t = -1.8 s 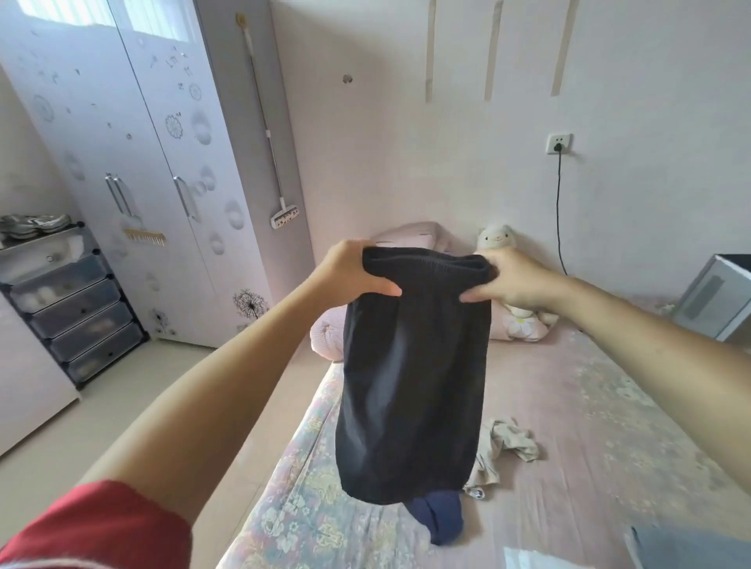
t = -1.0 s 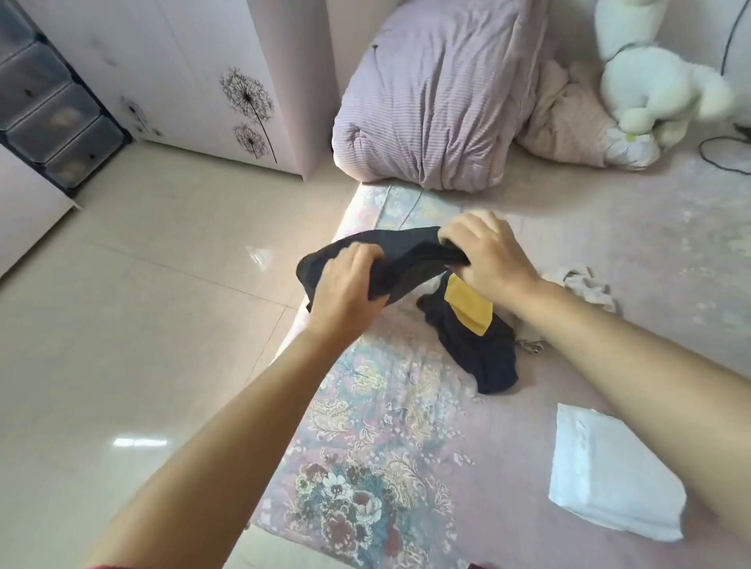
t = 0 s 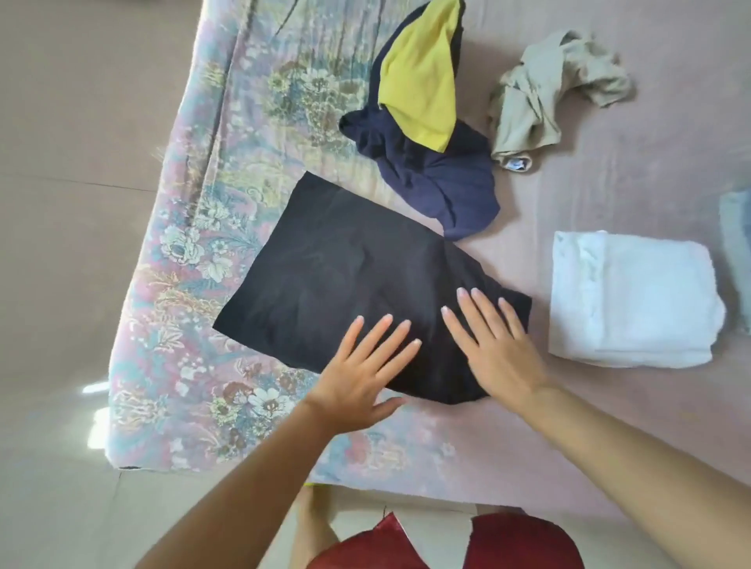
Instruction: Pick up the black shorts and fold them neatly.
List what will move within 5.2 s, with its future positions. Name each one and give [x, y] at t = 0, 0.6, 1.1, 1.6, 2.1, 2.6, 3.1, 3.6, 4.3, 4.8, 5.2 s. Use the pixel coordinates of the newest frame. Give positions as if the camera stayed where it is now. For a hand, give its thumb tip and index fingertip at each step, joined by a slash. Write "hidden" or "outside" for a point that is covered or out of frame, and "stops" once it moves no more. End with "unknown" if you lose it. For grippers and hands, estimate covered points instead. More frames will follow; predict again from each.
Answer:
black shorts: [370, 282] [384, 300] [390, 310] [391, 309] [403, 321] [402, 322] [301, 294] [304, 292] [305, 270] [301, 270] [312, 324]
left hand: [400, 393]/[406, 337] [274, 334]/[280, 323] [272, 314]/[262, 316] [274, 325]/[264, 319] [398, 331]/[430, 308] [425, 284]/[428, 254] [263, 235]/[243, 208] [276, 402]/[302, 343] [240, 310]/[241, 333] [249, 301]/[229, 298] [252, 370]/[253, 364]
right hand: [474, 340]/[452, 306] [419, 381]/[415, 359] [460, 361]/[477, 361] [319, 383]/[324, 344] [307, 403]/[310, 359] [321, 412]/[310, 373] [391, 354]/[361, 347] [400, 382]/[354, 363] [369, 304]/[372, 325] [369, 341]/[347, 299] [362, 340]/[354, 330]

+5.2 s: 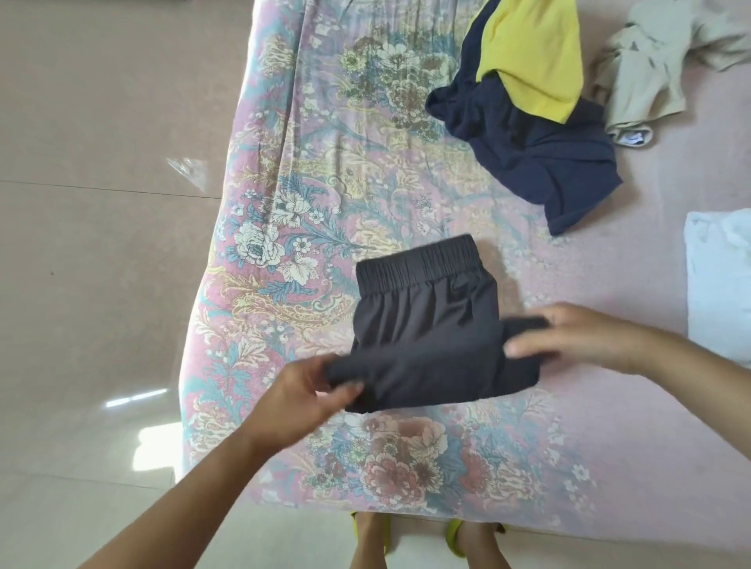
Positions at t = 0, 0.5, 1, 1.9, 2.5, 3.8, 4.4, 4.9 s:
black shorts: [431, 331] [435, 316] [427, 304] [431, 307] [429, 307] [449, 309] outside outside
left hand: [363, 388]/[365, 382] [347, 311]/[348, 301] [338, 317]/[329, 321] [339, 256]/[344, 278] [333, 268]/[327, 283] [409, 338]/[442, 290] [748, 209]/outside outside
right hand: [496, 348]/[479, 336] [509, 282]/[509, 307] [514, 259]/[508, 268] [505, 227]/[507, 245] [495, 219]/[510, 226] [506, 321]/[474, 283] outside outside

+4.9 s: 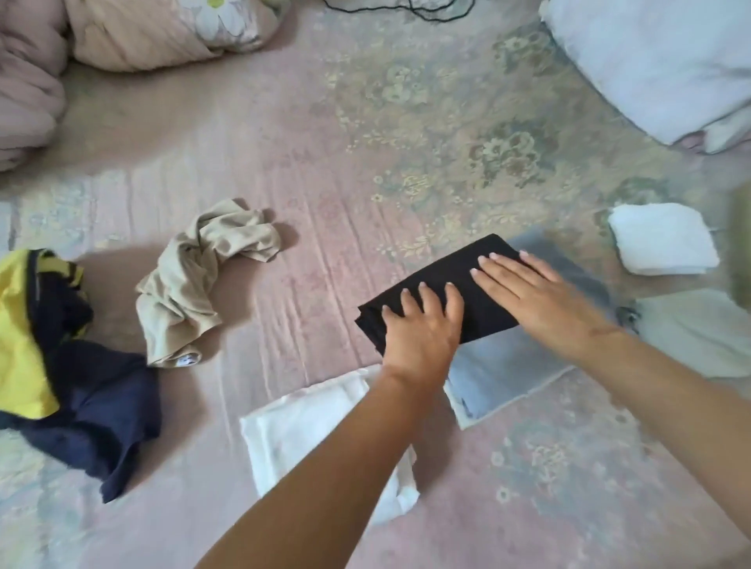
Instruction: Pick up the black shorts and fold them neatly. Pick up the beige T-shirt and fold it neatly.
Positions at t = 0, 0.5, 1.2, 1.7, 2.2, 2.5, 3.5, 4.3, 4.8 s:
black shorts: [452, 291] [513, 310] [510, 321] [506, 305] [506, 305] [506, 305] hidden hidden hidden
left hand: [442, 328]/[450, 277] [525, 374]/[530, 321] [500, 350]/[502, 316] [273, 391]/[258, 376] [235, 455]/[209, 414] [241, 461]/[209, 418] unknown
right hand: [532, 294]/[499, 271] [595, 332]/[550, 299] [521, 323]/[527, 309] [414, 314]/[422, 294] [206, 333]/[192, 318] [206, 316]/[200, 311] unknown

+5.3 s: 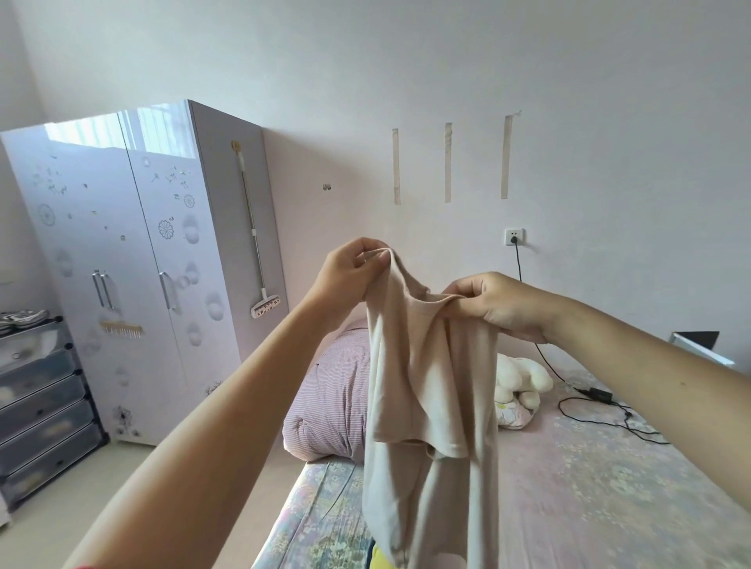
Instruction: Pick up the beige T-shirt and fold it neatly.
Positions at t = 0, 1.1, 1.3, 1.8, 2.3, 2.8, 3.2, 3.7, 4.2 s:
beige T-shirt: [429, 411] [427, 377] [421, 366] [459, 385] [452, 393] [440, 370] [418, 409] [417, 408] [435, 419]
left hand: [386, 257]/[391, 256] [344, 276]/[350, 270] [333, 258]/[333, 254] [334, 286]/[348, 274] [315, 290]/[327, 287] [320, 247]/[318, 238] [324, 277]/[324, 279] [389, 285]/[408, 303] [405, 277]/[413, 301]
right hand: [432, 310]/[429, 313] [499, 257]/[492, 255] [516, 266]/[504, 245] [500, 228]/[504, 234] [500, 226]/[512, 229] [524, 233]/[537, 232] [505, 281]/[512, 293] [422, 286]/[425, 300] [407, 289]/[405, 295]

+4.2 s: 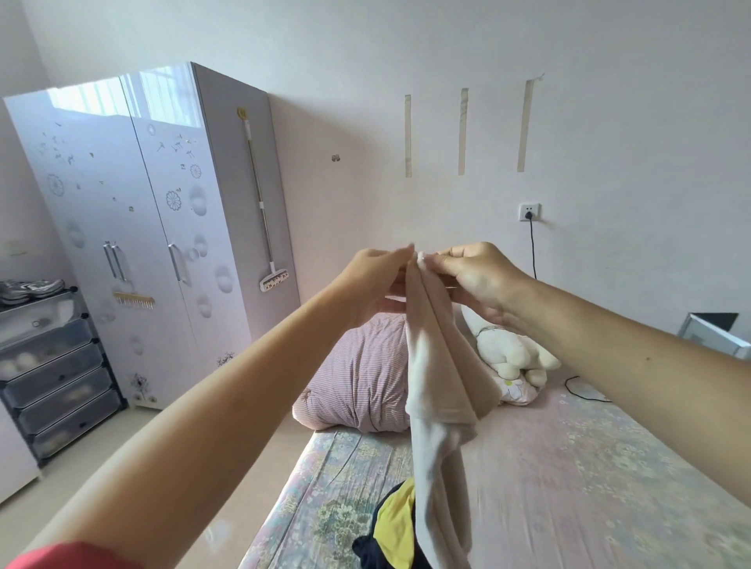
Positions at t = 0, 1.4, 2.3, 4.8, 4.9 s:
beige T-shirt: [444, 393] [460, 373] [448, 364] [411, 340] [409, 346]
left hand: [417, 247]/[425, 272] [400, 259]/[389, 270] [413, 242]/[405, 262] [378, 194]/[360, 182] [367, 200]/[365, 177]
right hand: [419, 260]/[417, 267] [441, 254]/[445, 260] [463, 253]/[471, 265] [470, 286]/[470, 269] [478, 288]/[464, 278]

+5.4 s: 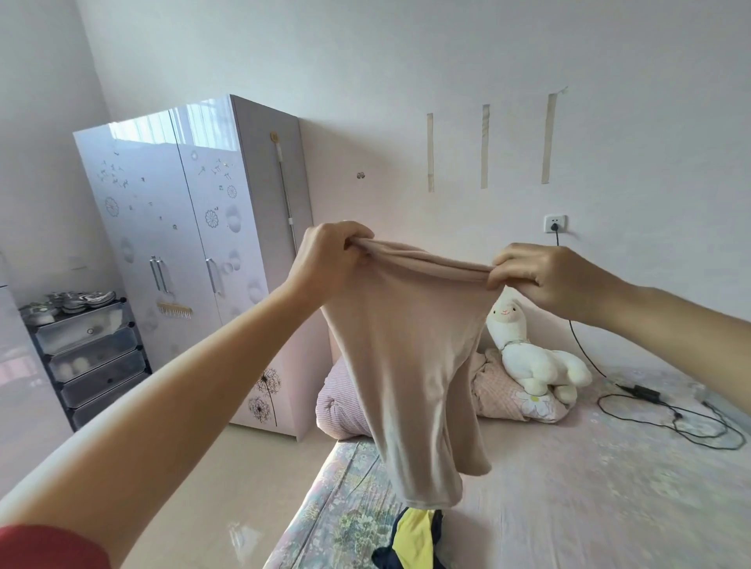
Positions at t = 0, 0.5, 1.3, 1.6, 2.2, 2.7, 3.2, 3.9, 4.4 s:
beige T-shirt: [413, 358] [411, 353] [323, 458] [317, 457] outside outside outside outside outside
left hand: [359, 251]/[372, 237] [351, 221]/[338, 234] [310, 387]/[293, 383] [302, 439]/[289, 436] outside outside outside outside outside
right hand: [510, 279]/[490, 286] [478, 263]/[481, 242] [386, 409]/[381, 412] [374, 446]/[364, 444] outside outside outside outside outside

